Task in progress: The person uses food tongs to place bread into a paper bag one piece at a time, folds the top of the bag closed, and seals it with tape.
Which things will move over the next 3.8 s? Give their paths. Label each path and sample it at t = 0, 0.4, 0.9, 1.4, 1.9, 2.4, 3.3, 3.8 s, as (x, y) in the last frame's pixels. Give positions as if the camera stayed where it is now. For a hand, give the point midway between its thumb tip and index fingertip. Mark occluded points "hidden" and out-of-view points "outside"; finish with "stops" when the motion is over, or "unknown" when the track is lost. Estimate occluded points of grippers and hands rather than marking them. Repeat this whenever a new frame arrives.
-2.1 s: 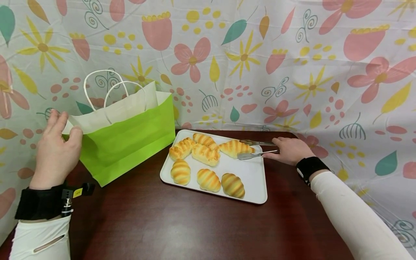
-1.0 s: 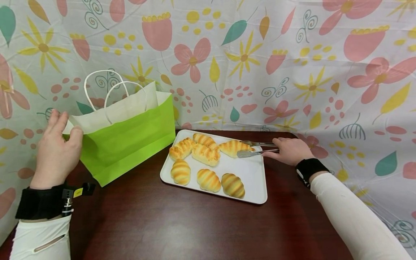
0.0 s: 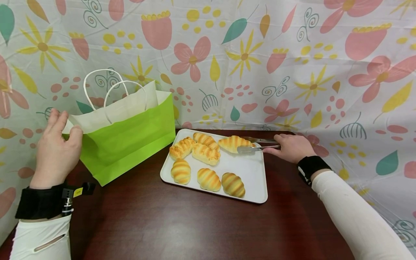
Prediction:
metal food tongs: (259, 145) (260, 142) (258, 137) (256, 128) (254, 124) (252, 119) (248, 105) (241, 95)
striped croissant: (235, 144) (234, 142) (233, 136) (229, 128) (226, 124) (224, 119) (219, 107) (210, 98)
right hand: (279, 151) (280, 148) (278, 143) (273, 132) (275, 129) (271, 121) (272, 110) (266, 101)

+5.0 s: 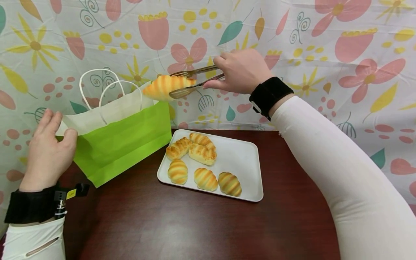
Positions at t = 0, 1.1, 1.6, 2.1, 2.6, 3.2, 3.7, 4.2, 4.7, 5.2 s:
metal food tongs: (198, 79) (172, 80) (168, 80) (165, 78) (162, 85) (151, 95) (148, 101) (146, 105) (145, 108) (146, 109)
striped croissant: (168, 87) (145, 92) (142, 93) (141, 90) (140, 98) (131, 108) (131, 114) (131, 117) (131, 119) (133, 121)
right hand: (224, 80) (197, 78) (190, 76) (189, 73) (184, 79) (174, 90) (169, 97) (167, 102) (166, 106) (165, 108)

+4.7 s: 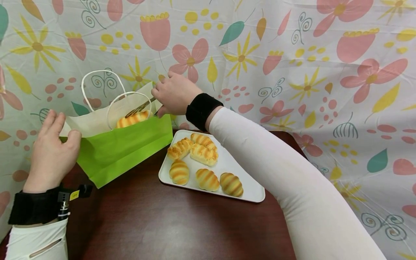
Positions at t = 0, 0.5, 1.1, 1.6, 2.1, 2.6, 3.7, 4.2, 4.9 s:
metal food tongs: (147, 108) (148, 110) (149, 112) (150, 113) (151, 113) (150, 113) (150, 113) (150, 112) (171, 106)
striped croissant: (133, 120) (134, 122) (136, 124) (137, 125) (138, 125) (139, 126) (145, 120) stops
right hand: (167, 106) (167, 109) (168, 111) (168, 111) (169, 112) (169, 113) (170, 112) (168, 110) (193, 107)

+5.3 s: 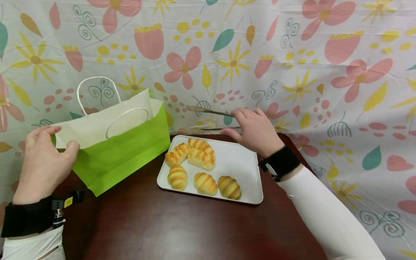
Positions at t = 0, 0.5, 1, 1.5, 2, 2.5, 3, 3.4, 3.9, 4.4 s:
metal food tongs: (214, 121) (241, 148) (239, 155) (234, 161) (229, 164) (227, 165) (226, 166) (223, 165) stops
right hand: (234, 125) (259, 155) (257, 166) (251, 169) (245, 169) (244, 170) (243, 172) stops

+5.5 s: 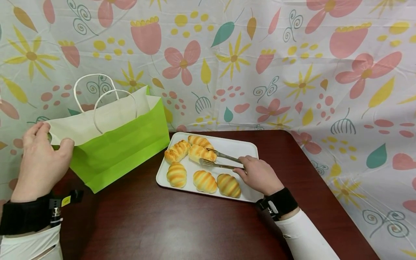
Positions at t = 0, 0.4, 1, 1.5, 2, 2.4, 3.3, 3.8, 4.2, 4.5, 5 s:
metal food tongs: (224, 160) (224, 159) (225, 155) (225, 153) (224, 151) (224, 149) (225, 145) (226, 142) (225, 138) (223, 134) (218, 126)
rectangular ridged bread: (202, 155) (202, 152) (203, 146) (203, 144) (202, 142) (201, 139) (201, 132) (200, 129) (200, 125) (198, 121) (191, 113)
right hand: (243, 167) (244, 166) (246, 162) (246, 160) (246, 159) (246, 157) (247, 153) (249, 150) (248, 147) (247, 142) (240, 134)

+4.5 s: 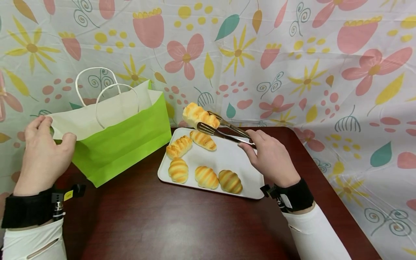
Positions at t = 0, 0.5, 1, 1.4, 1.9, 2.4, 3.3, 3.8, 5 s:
metal food tongs: (226, 131) (221, 123) (212, 112) (203, 104) (187, 96) (173, 88) (144, 99) (135, 104) (123, 116)
rectangular ridged bread: (201, 117) (193, 109) (184, 101) (173, 94) (156, 91) (142, 88) (117, 108) (108, 116) (108, 130)
right hand: (250, 139) (243, 131) (239, 125) (229, 114) (213, 101) (201, 92) (170, 91) (158, 97) (146, 108)

